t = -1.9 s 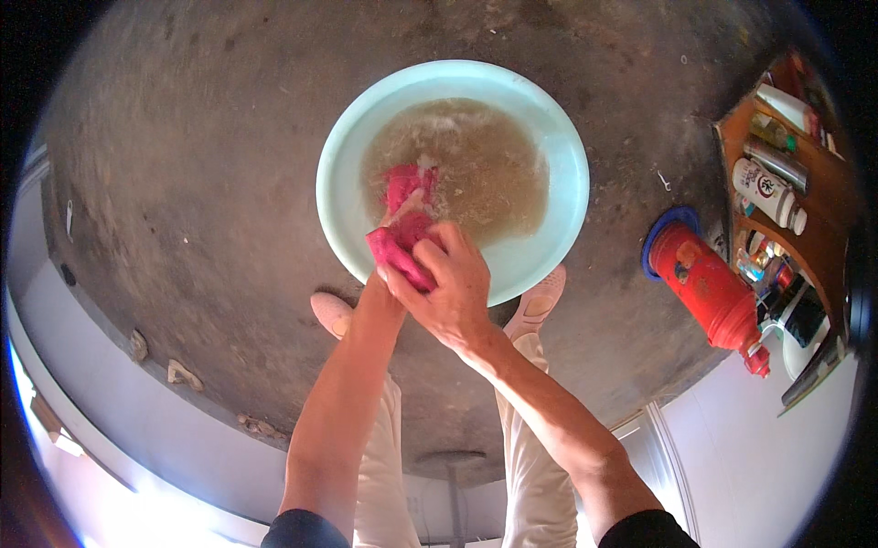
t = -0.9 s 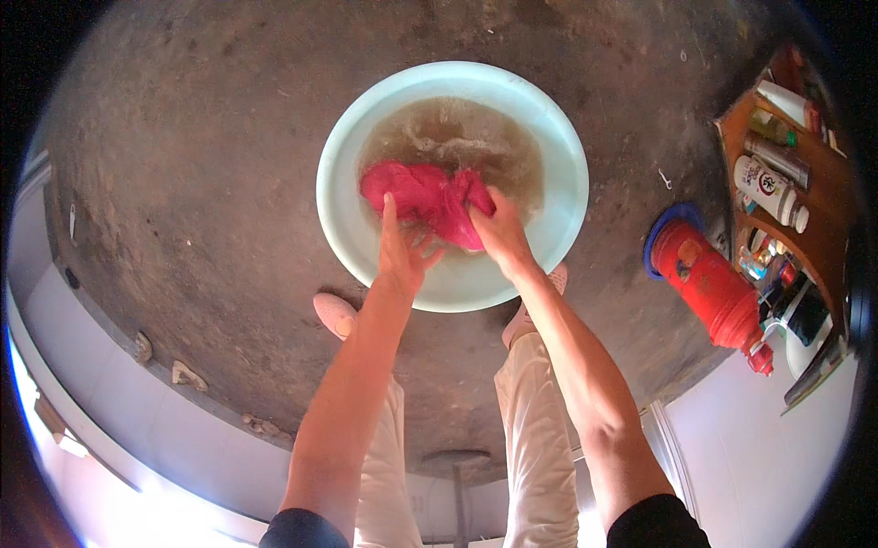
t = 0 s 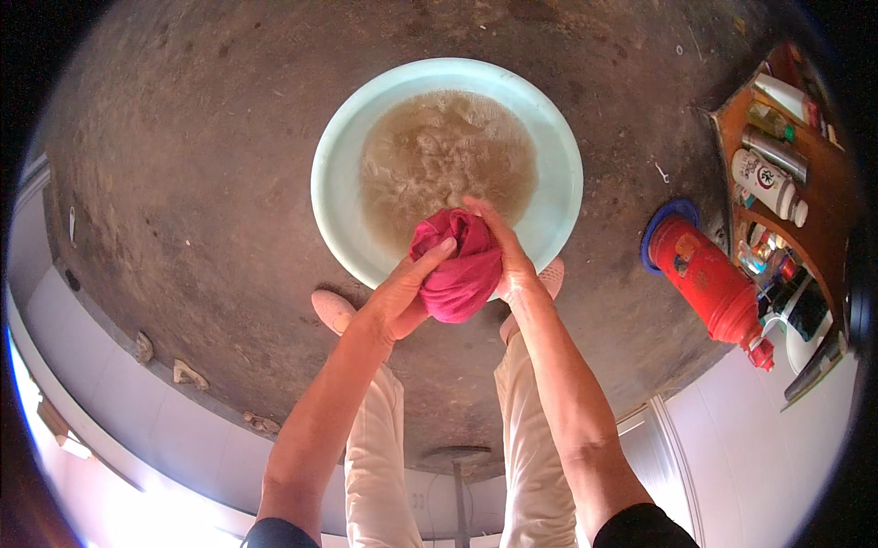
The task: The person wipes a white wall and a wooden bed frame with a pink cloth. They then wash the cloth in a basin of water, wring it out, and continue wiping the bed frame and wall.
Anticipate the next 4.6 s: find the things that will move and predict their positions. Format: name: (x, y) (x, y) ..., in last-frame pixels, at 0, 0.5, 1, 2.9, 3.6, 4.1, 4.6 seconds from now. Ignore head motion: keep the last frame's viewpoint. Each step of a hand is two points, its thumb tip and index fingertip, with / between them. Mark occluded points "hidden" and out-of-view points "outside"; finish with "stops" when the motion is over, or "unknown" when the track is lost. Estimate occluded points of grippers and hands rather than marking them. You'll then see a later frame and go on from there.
pink cloth: (457, 263) (460, 264) (446, 251) (479, 290) (497, 392) (466, 296) (433, 254)
left hand: (443, 232)/(461, 233) (489, 278)/(473, 252) (476, 264)/(458, 257) (436, 289)/(516, 298) (495, 424)/(528, 400) (503, 324)/(491, 318) (463, 276)/(441, 263)
right hand: (487, 203)/(464, 201) (440, 207)/(436, 205) (437, 188)/(437, 201) (547, 208)/(446, 187) (489, 287)/(502, 334) (436, 211)/(441, 257) (424, 182)/(420, 220)

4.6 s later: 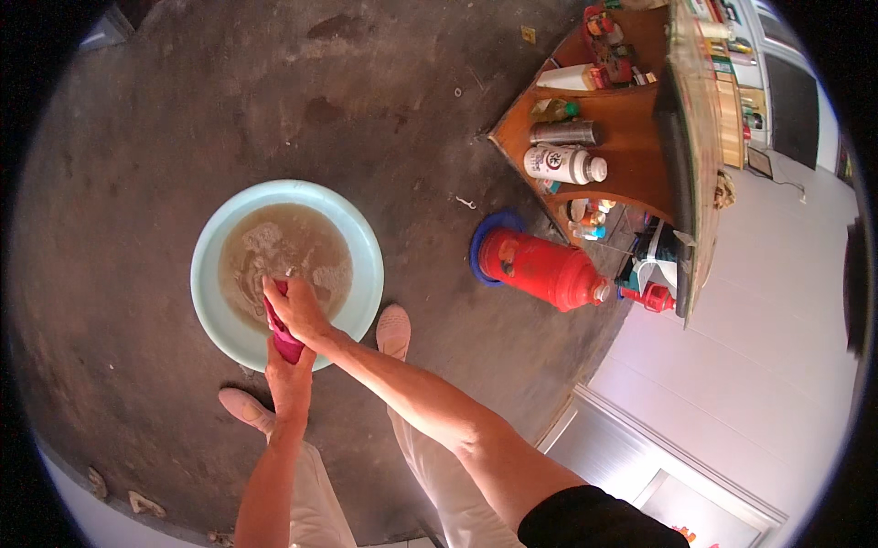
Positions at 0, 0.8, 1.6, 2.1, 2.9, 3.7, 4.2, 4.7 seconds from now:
pink cloth: (284, 329) (336, 492) outside (291, 439) (296, 372) (347, 407) (357, 346) (359, 353)
left hand: (309, 339)/(294, 335) (292, 511)/(410, 489) outside (331, 440)/(321, 444) (323, 381)/(315, 387) (312, 404)/(373, 419) (333, 379)/(305, 359) (329, 385)/(302, 361)
right hand: (263, 279)/(269, 307) (425, 407)/(297, 443) outside (199, 369)/(245, 402) (251, 291)/(270, 325) (285, 332)/(312, 351) (332, 267)/(338, 289) (354, 268)/(363, 304)

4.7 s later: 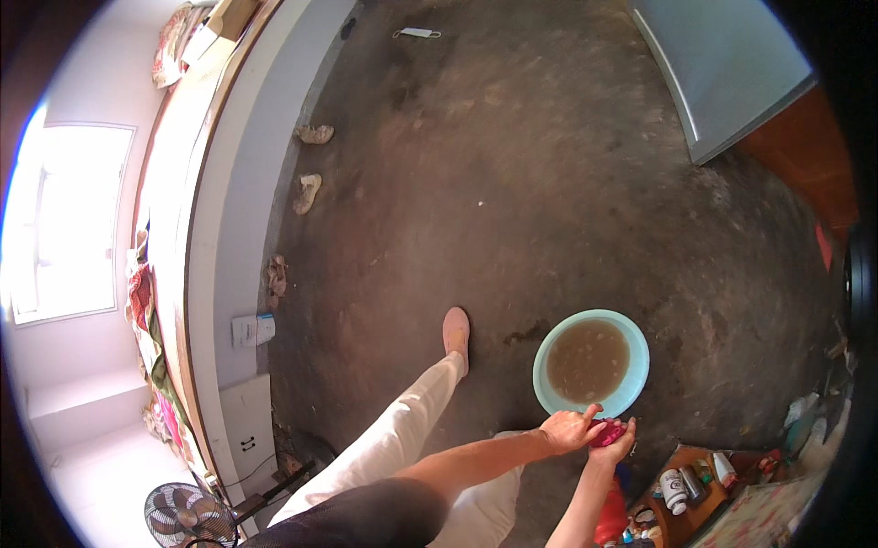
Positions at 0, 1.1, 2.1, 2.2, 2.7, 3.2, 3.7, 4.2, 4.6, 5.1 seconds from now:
pink cloth: (606, 433) (480, 255) (478, 141) (457, 137) (402, 88) (400, 51) (403, 1) outside outside outside
left hand: (602, 427)/(599, 408) (458, 243)/(475, 239) (401, 150)/(438, 150) (397, 139)/(432, 136) (389, 79)/(403, 93) (382, 56)/(394, 68) (400, 4)/(389, 9) outside/(389, 8) outside outside
right hand: (636, 417)/(625, 427) (561, 232)/(538, 243) (571, 110)/(564, 112) (530, 124)/(546, 111) (432, 72)/(430, 79) (414, 32)/(406, 50) outside/(409, 7) outside outside outside

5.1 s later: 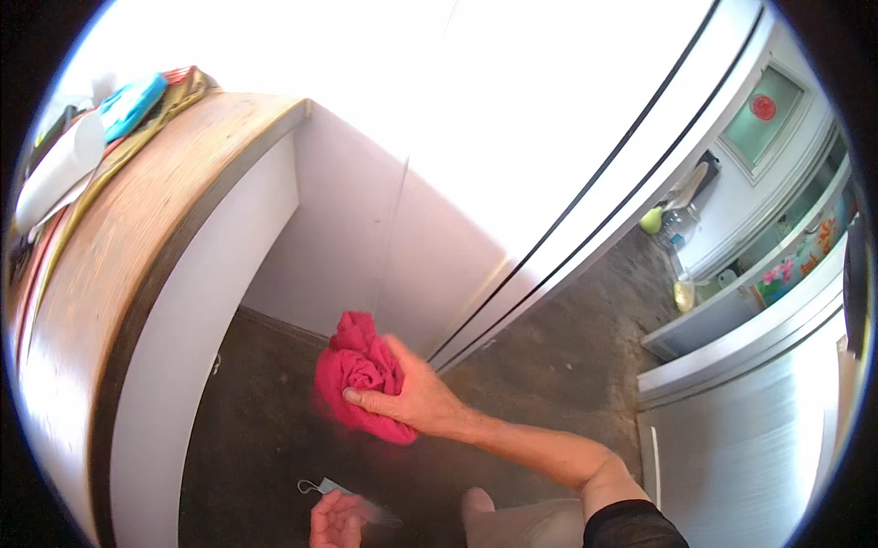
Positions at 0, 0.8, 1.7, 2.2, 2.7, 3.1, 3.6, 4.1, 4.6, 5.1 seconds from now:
pink cloth: (364, 378) outside (357, 181) (370, 208) (438, 163) (406, 337) (375, 450) (439, 208) (426, 294) (350, 280)
left hand: (352, 517)/(338, 493) (345, 506)/(347, 483) (364, 513)/(366, 490) (359, 516)/(360, 491) (362, 521)/(362, 494) (360, 527)/(359, 500) (383, 452)/(369, 427) (439, 245)/(397, 176) (411, 301)/(416, 269) (349, 291)/(327, 257)

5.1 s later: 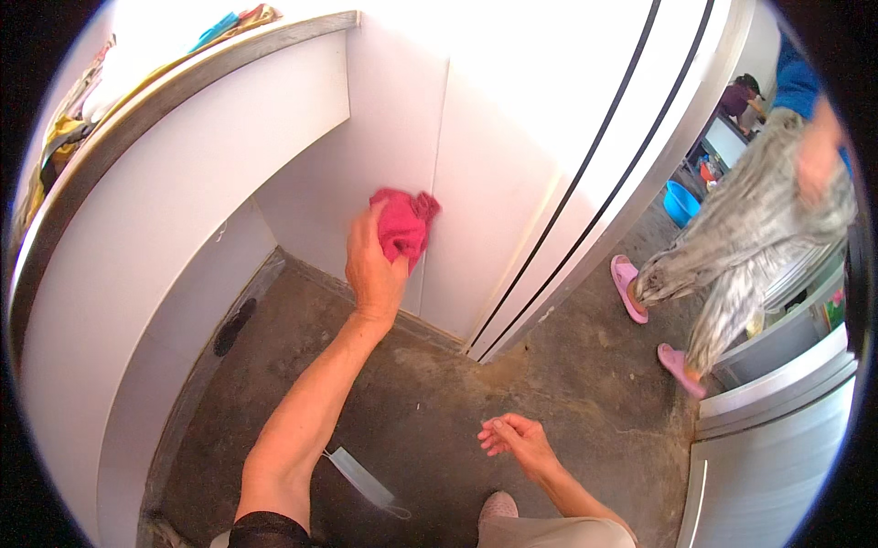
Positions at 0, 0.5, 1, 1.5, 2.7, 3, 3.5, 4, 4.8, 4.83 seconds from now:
pink cloth: (403, 223) (423, 143) (437, 31) (431, 274) (431, 333) (459, 334) (459, 272) (431, 284) (431, 273) (432, 271)
left hand: (401, 238)/(381, 194) (424, 162)/(397, 111) (443, 41)/outside (436, 282)/(406, 254) (426, 319)/(420, 317) (447, 318)/(453, 316) (468, 263)/(449, 252) (422, 265)/(422, 271) (429, 254)/(428, 258) (429, 252)/(427, 256)
right hand: (495, 422)/(485, 427) (492, 422)/(481, 428) (490, 420)/(479, 427) (498, 425)/(488, 432) (510, 431)/(499, 437) (508, 432)/(497, 438) (500, 425)/(489, 431) (501, 431)/(490, 437) (488, 433)/(478, 440) (488, 434)/(478, 441)

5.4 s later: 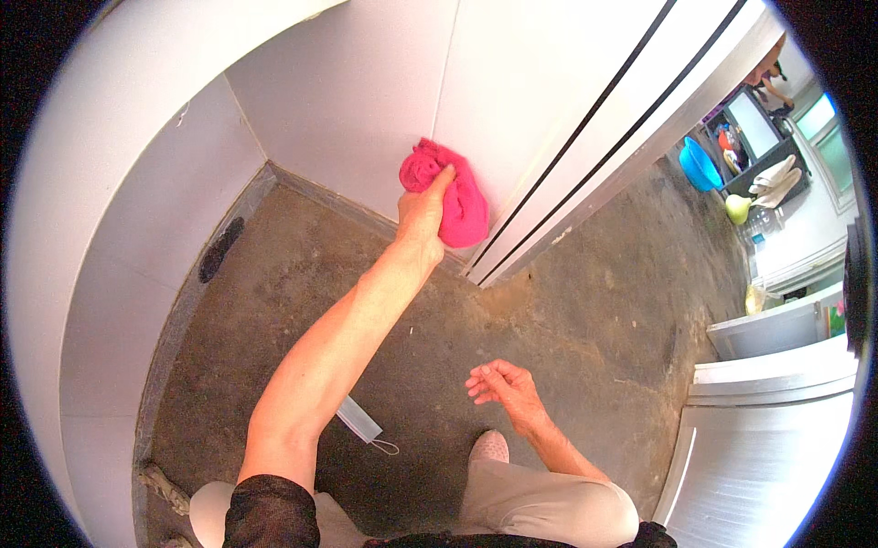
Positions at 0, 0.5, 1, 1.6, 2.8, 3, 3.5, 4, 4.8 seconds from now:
pink cloth: (449, 190) (439, 215) (441, 215) (484, 140) (378, 75) (356, 127) (375, 210) (340, 60) (364, 189)
left hand: (444, 165)/(440, 171) (443, 192)/(438, 194) (449, 193)/(439, 191) (486, 152)/(456, 111) (408, 82)/(340, 66) (373, 118)/(328, 117) (364, 189)/(370, 194) (358, 59)/(312, 49) (372, 173)/(362, 175)
right hand: (483, 369)/(473, 375) (489, 369)/(477, 376) (488, 367)/(477, 374) (486, 366)/(475, 374) (497, 365)/(487, 371) (499, 366)/(490, 372) (501, 372)/(492, 379) (498, 364)/(490, 372) (507, 369)/(498, 377)

